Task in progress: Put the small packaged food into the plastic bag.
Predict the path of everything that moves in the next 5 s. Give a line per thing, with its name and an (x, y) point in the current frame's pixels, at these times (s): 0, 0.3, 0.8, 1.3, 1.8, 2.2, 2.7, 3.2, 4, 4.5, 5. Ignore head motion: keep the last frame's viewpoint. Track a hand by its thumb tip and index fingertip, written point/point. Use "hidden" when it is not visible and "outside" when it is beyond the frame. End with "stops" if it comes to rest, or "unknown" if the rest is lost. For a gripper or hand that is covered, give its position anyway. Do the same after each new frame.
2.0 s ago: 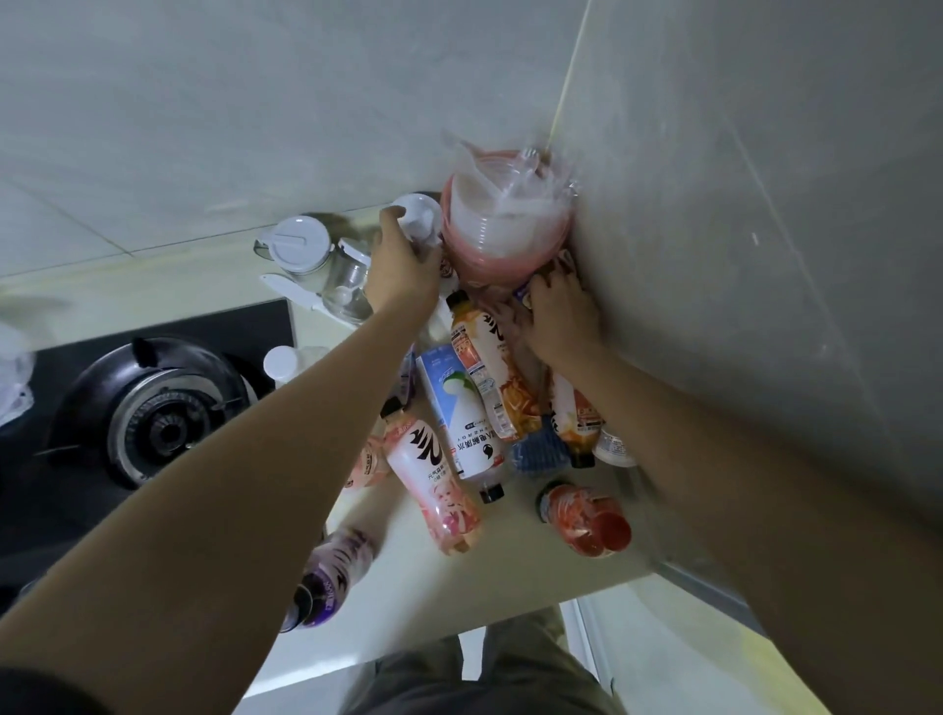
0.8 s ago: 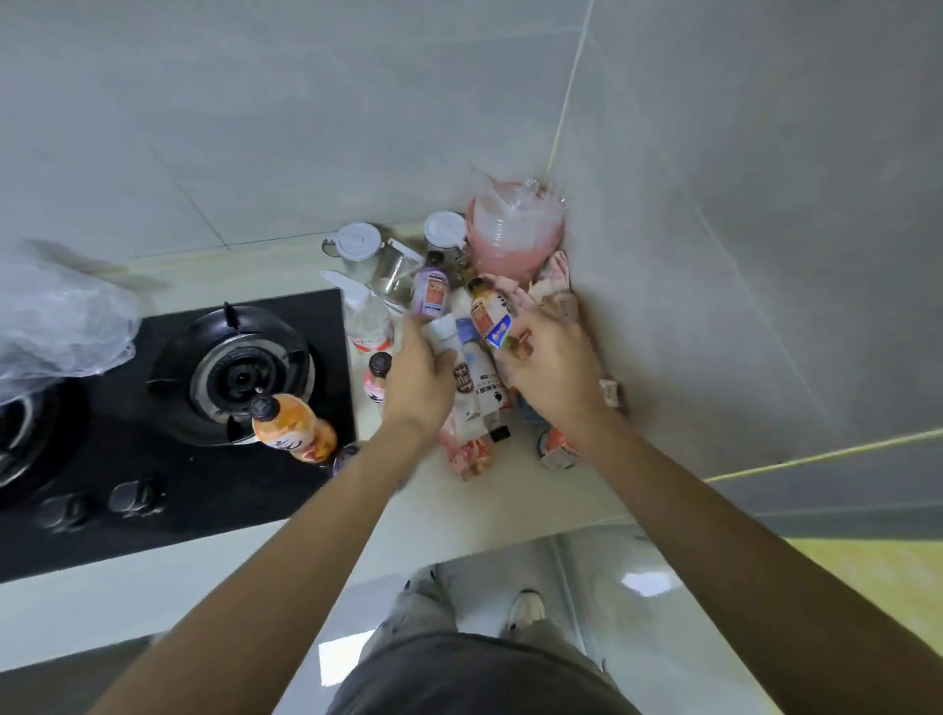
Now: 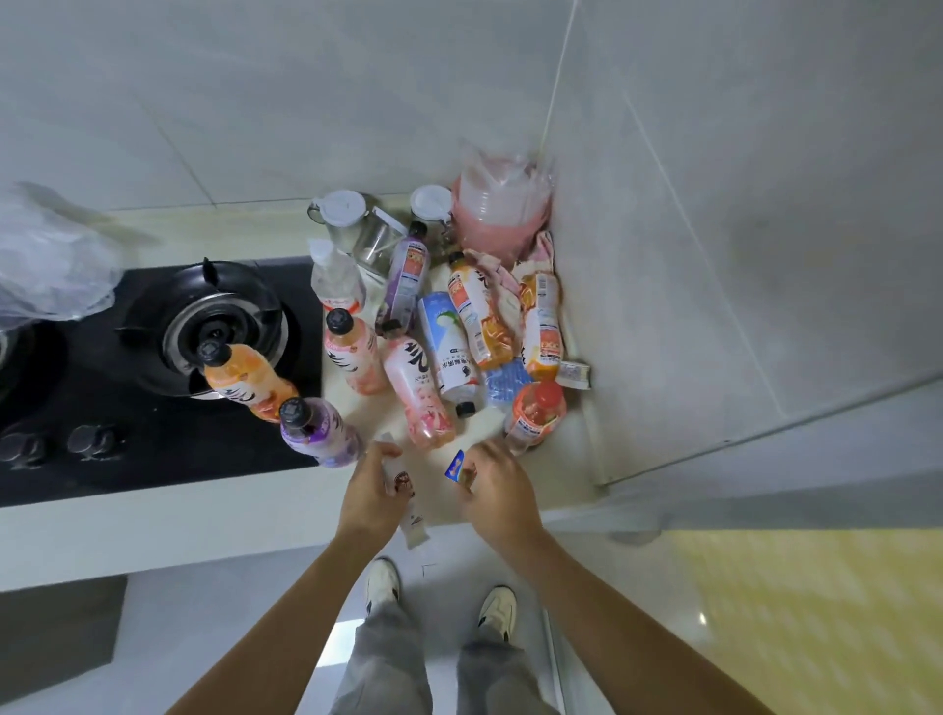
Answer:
white snack packet with brown logo: (402, 489) (406, 468) (404, 467) (405, 466) (405, 464) (407, 464) (402, 476) (397, 494) (90, 648) outside outside
small blue and yellow snack packet: (458, 467) (458, 465) (459, 459) (463, 464) (463, 464) (463, 464) (463, 464) (460, 462) (164, 562) outside outside
cone snack with orange lid: (573, 374) (573, 374) (573, 374) (573, 374) (545, 342) (519, 313) (460, 489) (453, 483) (199, 584) outside outside
left hand: (404, 491)/(402, 459) (395, 482)/(399, 448) (411, 496)/(402, 460) (415, 489)/(402, 458) (417, 484)/(400, 457) (423, 486)/(401, 458) (399, 508)/(395, 476) (379, 524)/(386, 493) (109, 661)/(95, 641) outside outside
right hand: (466, 487)/(470, 477) (460, 479)/(464, 461) (448, 452)/(457, 444) (557, 349)/(558, 329) (566, 368)/(563, 354) (514, 328)/(526, 308) (456, 493)/(468, 475) (441, 487)/(464, 474) (167, 609)/(181, 578) outside outside

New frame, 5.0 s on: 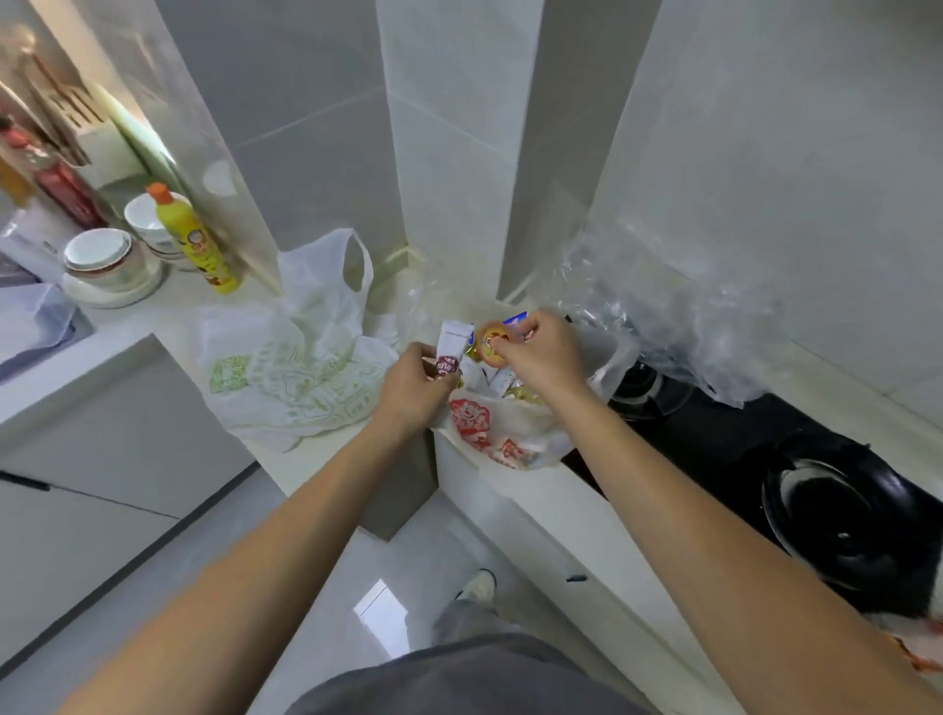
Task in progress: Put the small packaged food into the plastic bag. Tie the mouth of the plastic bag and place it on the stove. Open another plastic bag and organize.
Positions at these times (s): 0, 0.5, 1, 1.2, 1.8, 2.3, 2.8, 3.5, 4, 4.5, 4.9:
cone snack with orange lid: (494, 342) (499, 383) (499, 383) (499, 383) hidden hidden hidden hidden hidden hidden hidden
translucent plastic bag with red print: (508, 398) (501, 393) (512, 400) (510, 400) (634, 402) (788, 368) (793, 348) (775, 363) stops
white plastic bag with green print: (295, 361) (295, 361) (295, 361) (295, 361) (295, 361) (295, 361) (295, 361) (295, 361) (295, 361) (340, 376) (346, 394)
left hand: (456, 375)/(441, 362) (451, 319)/(454, 288) (425, 291)/(406, 312) (446, 273)/(425, 295) (748, 89)/(731, 115) outside outside (714, 212)/(700, 199) (355, 323)/(342, 303) (357, 292)/(356, 267) (373, 299)/(376, 277)
right hand: (493, 341)/(513, 338) (541, 327)/(548, 304) (595, 389)/(605, 402) (596, 411)/(591, 427) outside outside outside (775, 208)/(766, 211) (437, 307)/(443, 303) (410, 317)/(417, 305) (414, 332)/(418, 321)

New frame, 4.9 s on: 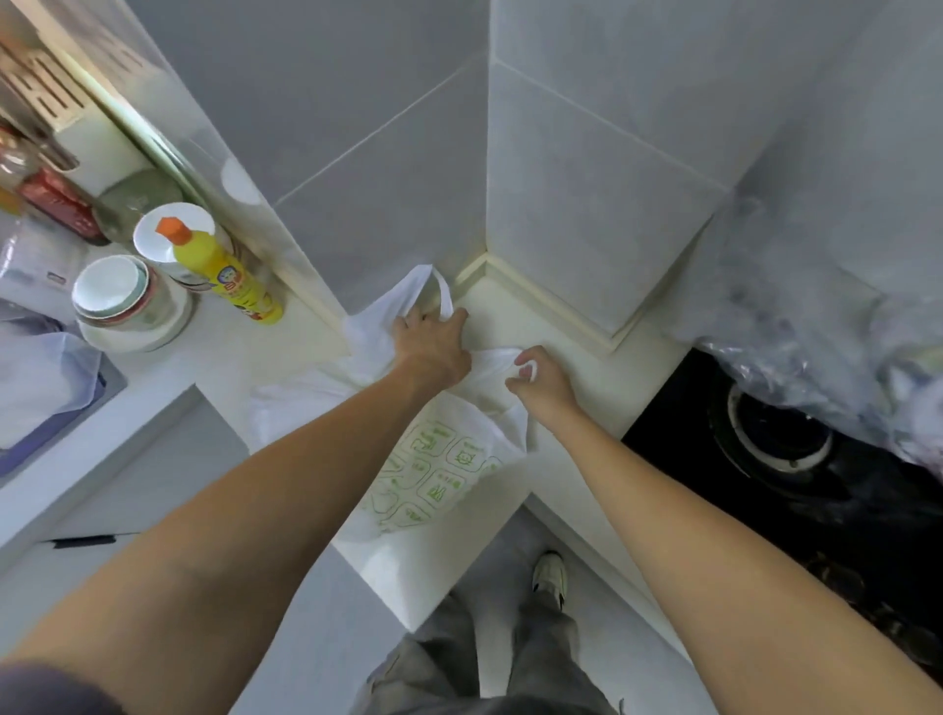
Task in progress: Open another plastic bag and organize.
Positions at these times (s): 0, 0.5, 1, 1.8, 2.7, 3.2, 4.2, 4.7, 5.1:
white plastic bag with green print: (420, 435) (471, 467) (577, 575) (555, 527) (611, 441) (616, 461) (556, 473) (528, 460) (514, 456)
left hand: (462, 350)/(459, 314) (493, 338)/(486, 322) (497, 298)/(519, 291) (495, 453)/(466, 411) (572, 434)/(541, 430) (580, 447)/(517, 449) (425, 493)/(451, 405) (421, 484)/(454, 421) (412, 487)/(403, 450)
right hand: (512, 385)/(516, 369) (562, 361)/(555, 345) (724, 360)/(727, 330) (673, 480)/(721, 411) (655, 463)/(625, 432) (685, 428)/(660, 384) (669, 500)/(669, 386) (692, 443)/(651, 429) (648, 445)/(604, 422)

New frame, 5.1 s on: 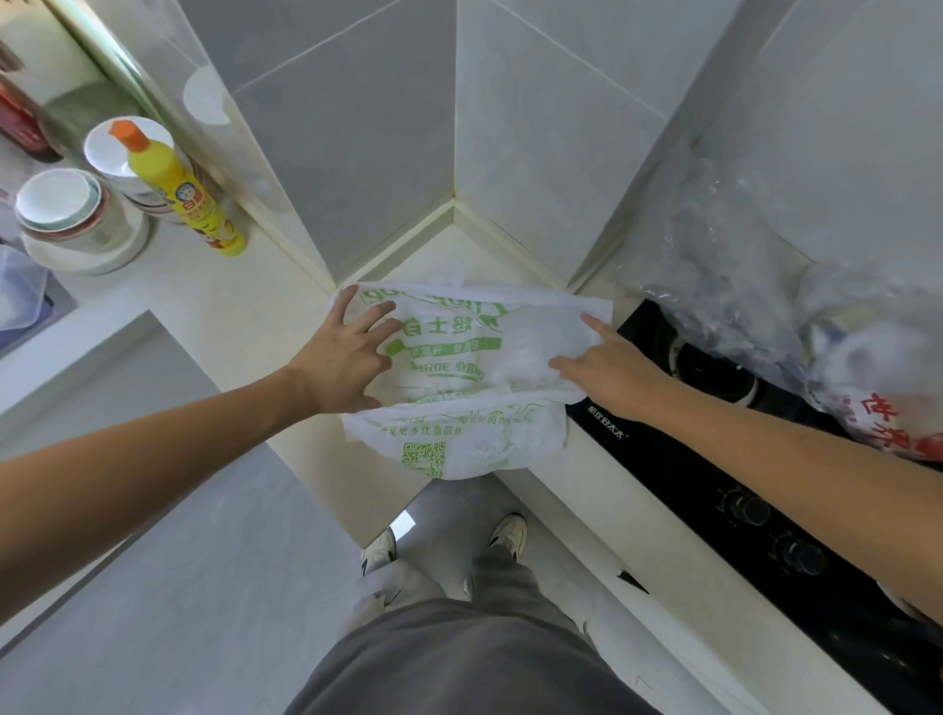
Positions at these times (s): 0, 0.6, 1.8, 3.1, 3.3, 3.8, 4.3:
white plastic bag with green print: (464, 376) (478, 323) (474, 375) (483, 366) (488, 359) (491, 369) (486, 378)
left hand: (367, 409)/(360, 375) (380, 349)/(397, 271) (405, 414)/(392, 363) (434, 411)/(427, 345) (422, 379)/(434, 352) (421, 411)/(438, 330) (416, 418)/(446, 371)
right hand: (591, 379)/(554, 359) (573, 388)/(574, 302) (560, 413)/(571, 345) (566, 405)/(545, 350) (577, 378)/(557, 360) (594, 405)/(561, 359) (575, 412)/(556, 364)

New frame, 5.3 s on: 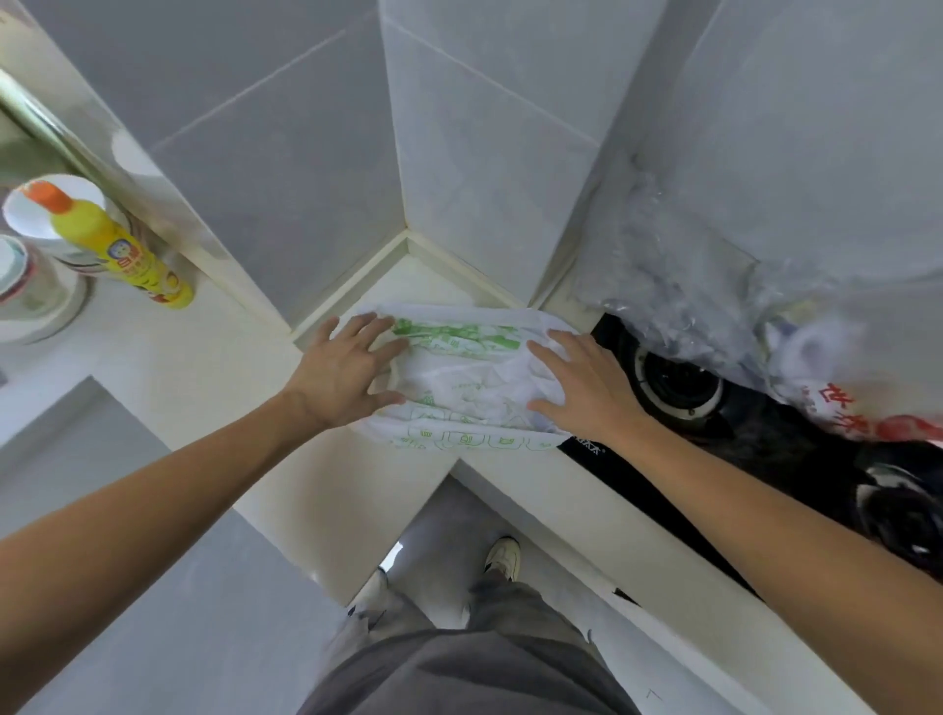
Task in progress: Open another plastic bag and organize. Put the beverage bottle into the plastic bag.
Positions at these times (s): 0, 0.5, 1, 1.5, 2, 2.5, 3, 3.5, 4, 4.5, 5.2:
orange drink bottle with black cap: hidden outside outside outside outside outside outside outside outside (407, 519) (415, 302)
purple drink bottle with black cap: hidden outside outside outside outside outside outside outside outside (521, 461) (462, 303)
left hand: (402, 397)/(400, 339) (437, 447)/(439, 372) outside/(768, 593) outside outside outside outside outside outside (435, 534)/(386, 516) (419, 275)/(397, 262)
right hand: (528, 403)/(534, 340) (550, 462)/(600, 410) outside outside outside outside outside outside outside (531, 458)/(557, 446) (459, 277)/(468, 270)

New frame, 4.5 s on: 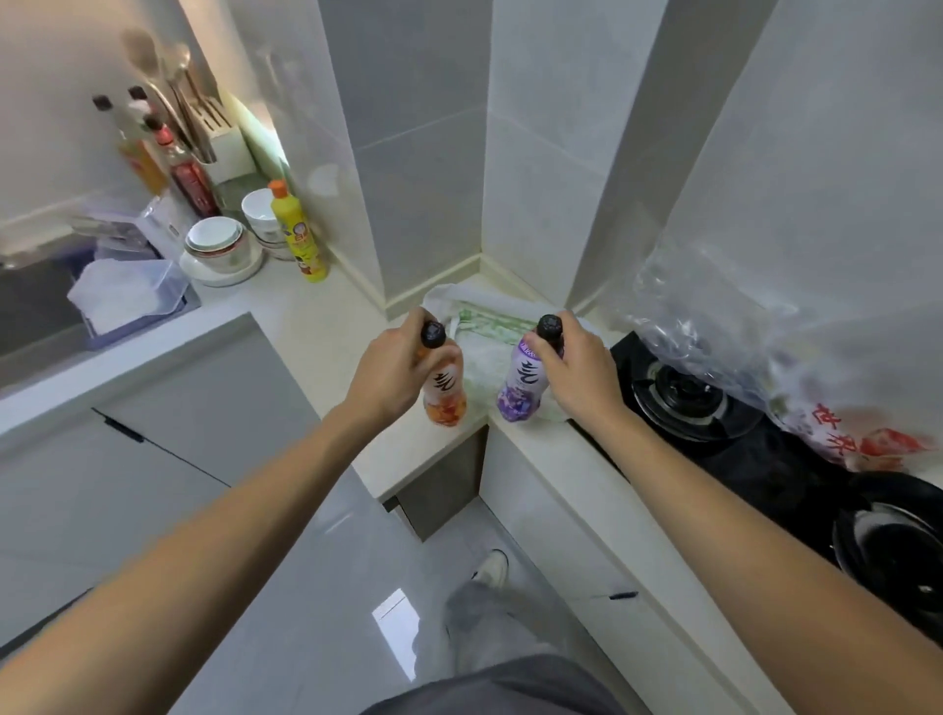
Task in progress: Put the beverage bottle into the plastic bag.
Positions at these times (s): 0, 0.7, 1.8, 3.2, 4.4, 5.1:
orange drink bottle with black cap: (442, 380) (475, 286) (483, 281) hidden hidden hidden
purple drink bottle with black cap: (528, 374) (507, 283) (500, 268) hidden hidden outside
left hand: (460, 344)/(433, 339) (481, 256)/(468, 248) (489, 240)/(494, 226) outside outside outside
right hand: (528, 334)/(549, 340) (508, 263)/(516, 263) (513, 259)/(527, 250) outside outside outside

